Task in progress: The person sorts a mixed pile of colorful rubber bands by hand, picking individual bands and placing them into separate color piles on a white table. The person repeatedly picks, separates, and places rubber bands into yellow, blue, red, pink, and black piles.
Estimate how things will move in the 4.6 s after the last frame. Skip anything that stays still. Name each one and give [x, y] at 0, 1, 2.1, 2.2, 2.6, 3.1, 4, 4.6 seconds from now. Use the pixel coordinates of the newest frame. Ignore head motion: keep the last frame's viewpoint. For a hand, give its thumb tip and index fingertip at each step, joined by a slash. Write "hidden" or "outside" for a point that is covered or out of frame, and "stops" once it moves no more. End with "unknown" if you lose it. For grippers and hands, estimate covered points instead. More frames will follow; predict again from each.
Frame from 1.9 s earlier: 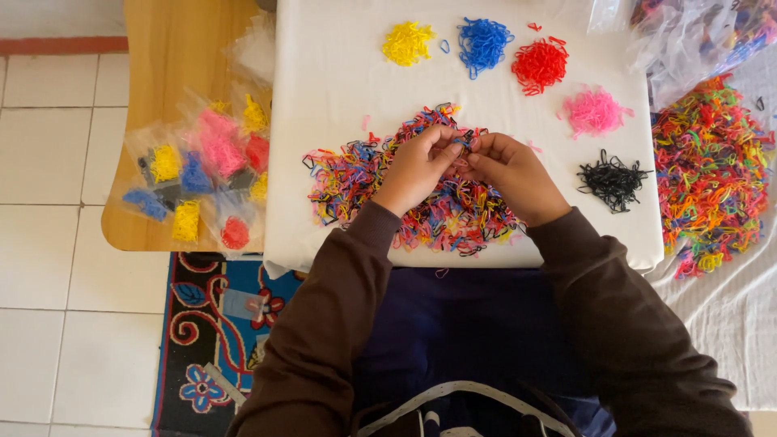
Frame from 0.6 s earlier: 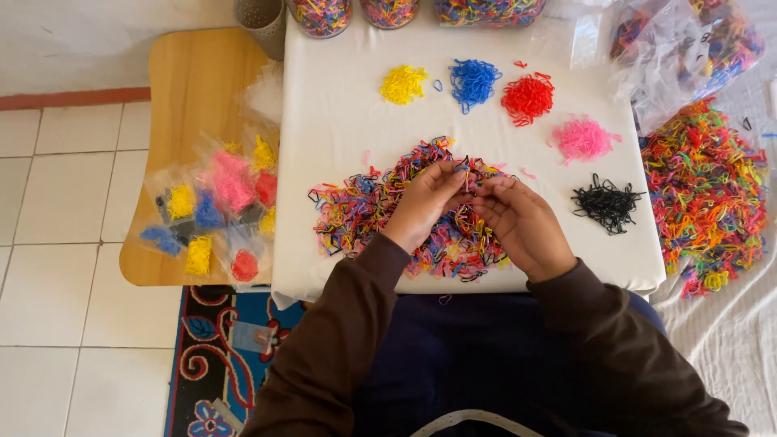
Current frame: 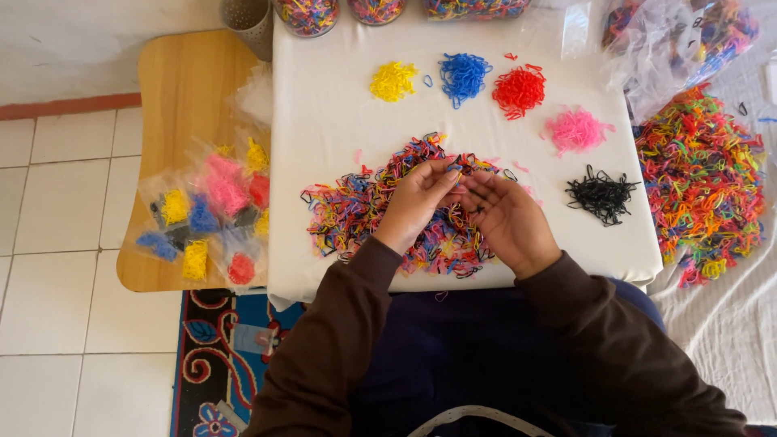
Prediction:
small bunch of black rubber bands: [460, 171] [482, 183] [473, 188] [485, 192] [484, 198] [455, 208] [622, 177] [593, 180]
left hand: [457, 172]/[458, 168] [480, 193]/[481, 193] [463, 191]/[465, 186] [463, 191]/[462, 185] [440, 169]/[449, 169] [452, 171]/[462, 168] [441, 177]/[444, 167] [389, 168]/[397, 155]
right hand: [496, 179]/[477, 174] [483, 189]/[496, 170] [479, 179]/[477, 180] [492, 172]/[489, 172] [486, 180]/[480, 176] [452, 197]/[454, 196] [607, 178]/[598, 182] [598, 182]/[587, 181]

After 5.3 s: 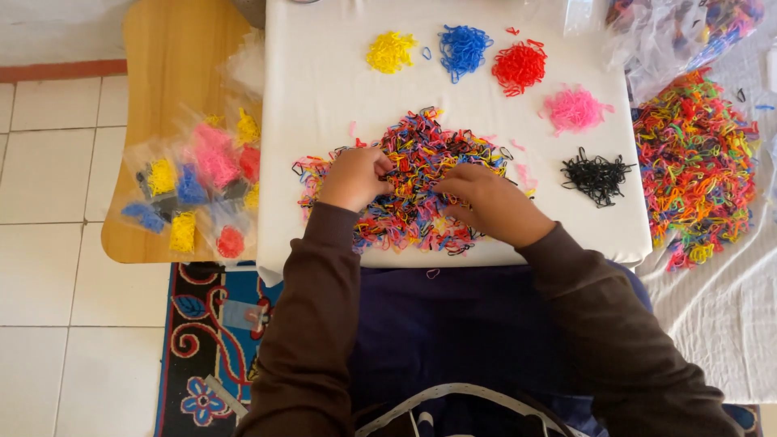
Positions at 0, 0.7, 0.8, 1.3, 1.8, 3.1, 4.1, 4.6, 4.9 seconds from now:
left hand: [391, 189]/[389, 170] [423, 176]/[422, 153] [419, 171]/[422, 151] [438, 153]/[443, 135] [460, 156]/[457, 131] [450, 152]/[454, 138] [453, 161]/[453, 144] [448, 157]/[455, 148] [450, 157]/[455, 137]
right hand: [447, 209]/[436, 191] [481, 158]/[468, 149] [474, 151]/[463, 140] [458, 140]/[457, 134] [469, 143]/[466, 137] [463, 150]/[462, 145] [474, 147]/[473, 143] [464, 152]/[465, 147] [462, 153]/[466, 148]

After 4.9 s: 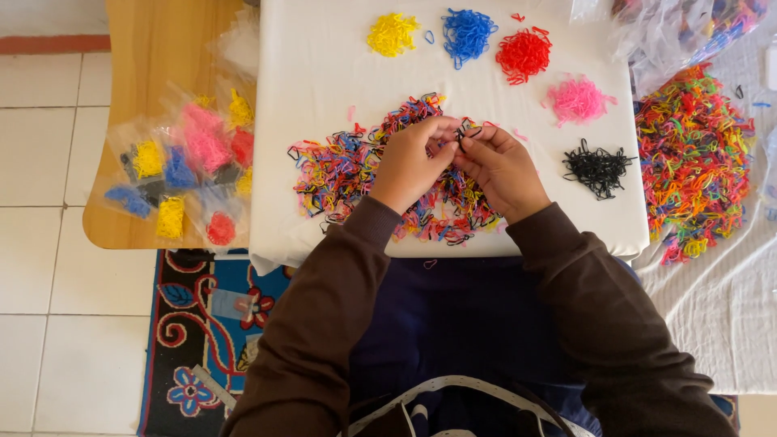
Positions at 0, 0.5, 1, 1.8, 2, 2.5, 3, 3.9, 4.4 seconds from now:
small bunch of black rubber bands: [466, 132] [467, 132] [472, 128] [606, 154] [601, 156] hidden hidden hidden hidden
left hand: [454, 145]/[459, 124] [466, 157]/[454, 153] [466, 143]/[450, 152] [427, 157]/[418, 169] [428, 158]/[416, 171] [417, 140]/[417, 155] [414, 146]/[431, 134] [446, 133]/[460, 108] [427, 147]/[438, 122]
right hand: [465, 141]/[469, 136] [466, 139]/[470, 135] [475, 132]/[478, 129] [615, 164]/[612, 160] [610, 155]/[615, 164] [582, 138]/[586, 144] [437, 177]/[434, 159] [485, 135]/[460, 130] [484, 141]/[479, 136]

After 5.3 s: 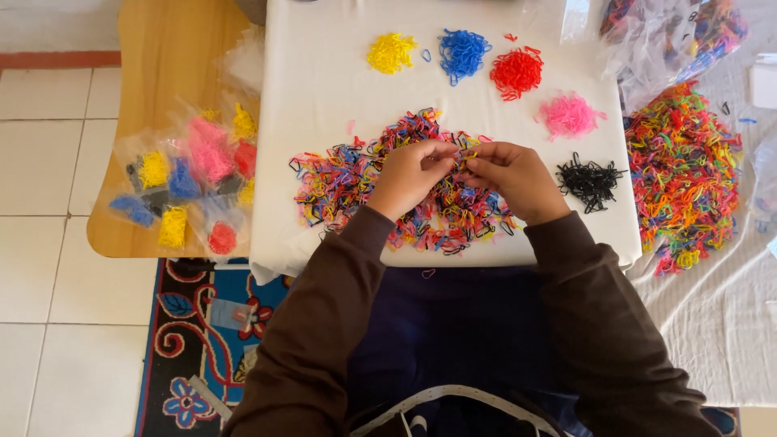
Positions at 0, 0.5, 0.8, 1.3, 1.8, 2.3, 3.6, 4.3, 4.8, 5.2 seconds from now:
small bunch of black rubber bands: [465, 154] [463, 156] [465, 160] [463, 154] [477, 160] [594, 155] hidden hidden hidden hidden
tangled clump of multicolored rubber bands: hidden hidden hidden hidden hidden hidden hidden [415, 162] [405, 129] [402, 130]
left hand: [451, 157]/[459, 145] [458, 165]/[458, 142] [454, 158]/[455, 145] [453, 155]/[454, 145] [428, 155]/[438, 144] [426, 154]/[434, 147] [427, 186]/[422, 186] [419, 173]/[417, 151] [393, 137]/[394, 114] [396, 126]/[401, 108]
right hand: [469, 164]/[468, 154] [464, 156]/[462, 156] [471, 147]/[462, 155] [466, 156]/[464, 150] [493, 135]/[476, 146] [595, 142]/[592, 160] [470, 188]/[465, 180] [433, 188]/[426, 181] [470, 151]/[469, 140] [473, 146]/[475, 136]

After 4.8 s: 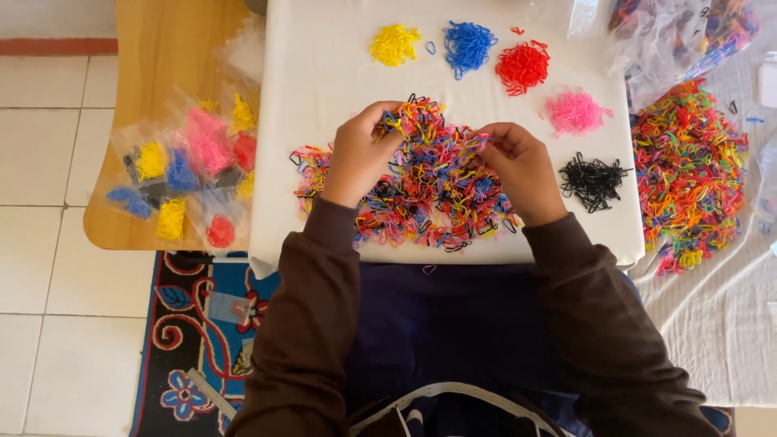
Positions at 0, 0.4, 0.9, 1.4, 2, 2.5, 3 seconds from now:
tangled clump of multicolored rubber bands: [410, 124] [407, 125] [404, 116] [417, 127] [457, 140] [461, 144] [469, 136]
left hand: [398, 132]/[399, 108] [402, 120]/[407, 101] [404, 114]/[408, 106] [413, 122]/[417, 111] [448, 143]/[451, 125] [454, 156]/[449, 142] [458, 159]/[454, 141]

